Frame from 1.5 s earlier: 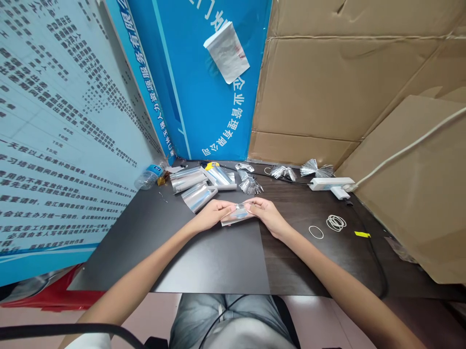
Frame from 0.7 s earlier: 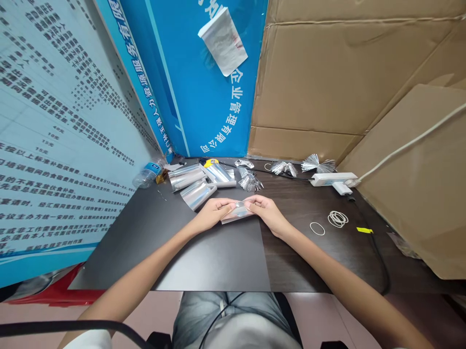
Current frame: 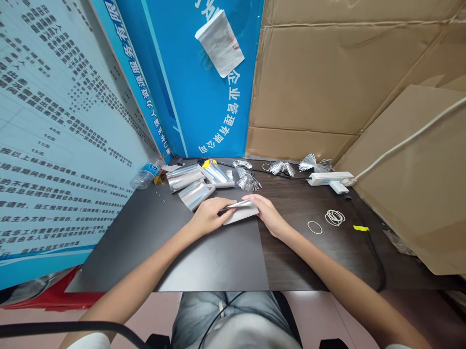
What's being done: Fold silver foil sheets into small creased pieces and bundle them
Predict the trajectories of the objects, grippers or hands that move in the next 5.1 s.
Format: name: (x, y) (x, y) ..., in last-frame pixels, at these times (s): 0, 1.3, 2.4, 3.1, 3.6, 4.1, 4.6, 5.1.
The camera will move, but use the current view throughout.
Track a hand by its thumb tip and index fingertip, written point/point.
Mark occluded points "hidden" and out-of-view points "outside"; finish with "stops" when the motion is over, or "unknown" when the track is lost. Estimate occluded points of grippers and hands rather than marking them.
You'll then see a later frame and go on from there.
silver foil sheet: (241, 210) (237, 204) (236, 202) (240, 209) (242, 209) (238, 210) (231, 212) (229, 212)
left hand: (234, 211)/(238, 203) (230, 200)/(227, 186) (229, 196)/(231, 192) (234, 213)/(240, 208) (237, 215)/(243, 209) (235, 212)/(239, 205) (241, 253)/(243, 218) (248, 257)/(245, 218)
right hand: (248, 197)/(244, 200) (247, 209)/(247, 184) (244, 203)/(252, 188) (243, 213)/(242, 205) (246, 219)/(243, 201) (246, 213)/(243, 204) (253, 223)/(241, 223) (254, 229)/(241, 228)

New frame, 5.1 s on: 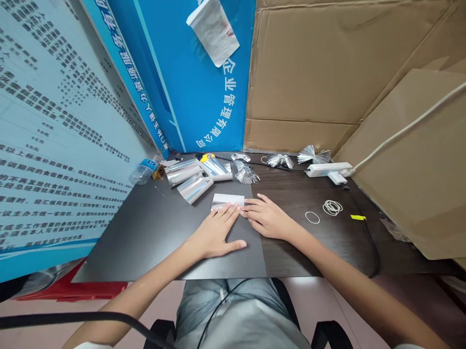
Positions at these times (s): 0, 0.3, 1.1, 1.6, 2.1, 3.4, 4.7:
silver foil sheet: (227, 205) (227, 208) (231, 250) (236, 258) (227, 233) (236, 203) (235, 211)
left hand: (246, 246)/(243, 210) (232, 239)/(230, 207) (226, 287)/(232, 253) (235, 258)/(240, 222) (233, 231)/(247, 225) (239, 196)/(234, 191) (236, 196)/(235, 197)
right hand: (252, 220)/(240, 219) (247, 226)/(239, 226) (244, 281)/(240, 269) (250, 276)/(239, 291) (251, 240)/(243, 262) (239, 192)/(238, 190) (239, 196)/(234, 196)

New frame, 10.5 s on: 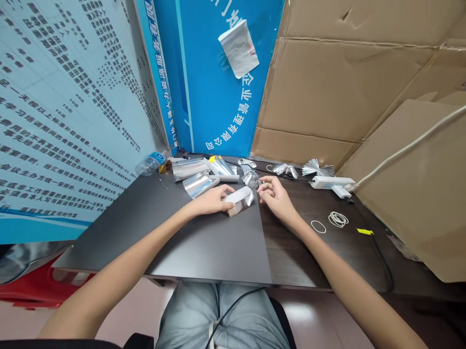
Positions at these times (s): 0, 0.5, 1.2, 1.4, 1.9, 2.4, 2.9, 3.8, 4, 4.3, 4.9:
silver foil sheet: (239, 201) (241, 205) (232, 212) (235, 215) stops
left hand: (236, 208)/(236, 196) (235, 211)/(248, 205) (259, 257)/(252, 214) (254, 254)/(246, 217) (249, 268)/(243, 224) (250, 281)/(242, 223) (247, 280)/(242, 225) (250, 278)/(243, 227) (250, 277)/(242, 226) (264, 272)/(248, 223) (261, 273)/(245, 230)
right hand: (260, 193)/(259, 180) (254, 208)/(248, 212) (255, 224)/(246, 219) (256, 224)/(247, 217) (250, 227)/(246, 231) (244, 220)/(245, 222) (248, 224)/(241, 224) (262, 224)/(252, 223) stops

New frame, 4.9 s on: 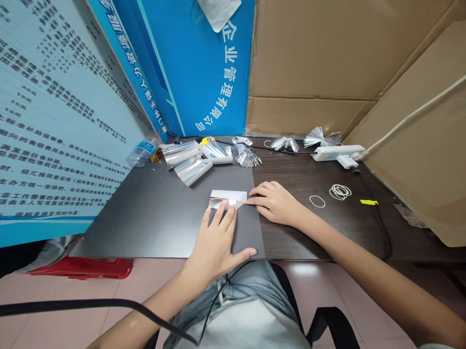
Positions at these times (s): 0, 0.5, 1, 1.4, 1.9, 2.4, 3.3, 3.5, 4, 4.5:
silver foil sheet: (227, 201) (226, 218) (220, 226) (219, 229) (217, 234) (224, 253) (232, 161) (231, 166) stops
left hand: (255, 250)/(239, 211) (264, 273)/(245, 228) (228, 285)/(233, 240) (205, 268)/(221, 257) (203, 273)/(215, 267) (183, 276)/(188, 266) (234, 171)/(231, 172) (234, 179)/(232, 176) (234, 183)/(234, 178) (232, 179)/(234, 176)
right hand: (257, 205)/(246, 204) (247, 236)/(236, 218) (229, 267)/(224, 237) (222, 266)/(222, 245) (223, 259)/(225, 245) (239, 261)/(233, 261) (240, 179)/(233, 180) (237, 184)/(231, 185) (232, 180)/(236, 182) (233, 176)/(238, 176)

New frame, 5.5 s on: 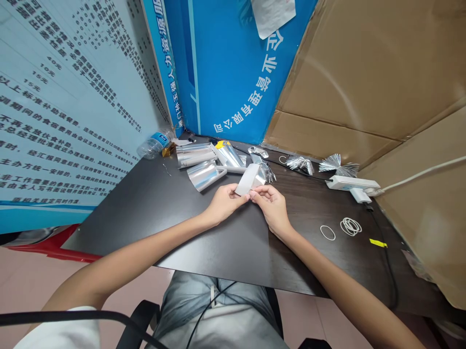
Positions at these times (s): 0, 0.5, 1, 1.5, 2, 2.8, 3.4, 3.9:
silver foil sheet: (250, 180) (248, 177) (251, 176) (255, 187) (257, 197) (252, 197) (249, 202) (244, 212)
left hand: (253, 197)/(250, 194) (251, 192)/(249, 188) (253, 194)/(250, 191) (245, 191)/(244, 189) (248, 195)/(250, 193) (250, 192)/(251, 184) (247, 189)/(250, 191) (251, 203)/(252, 213)
right hand: (251, 193)/(254, 192) (254, 191)/(261, 182) (258, 187)/(259, 189) (281, 175)/(267, 177) (266, 190)/(266, 187) (262, 192)/(257, 184) (260, 196)/(257, 190) (255, 203)/(249, 196)

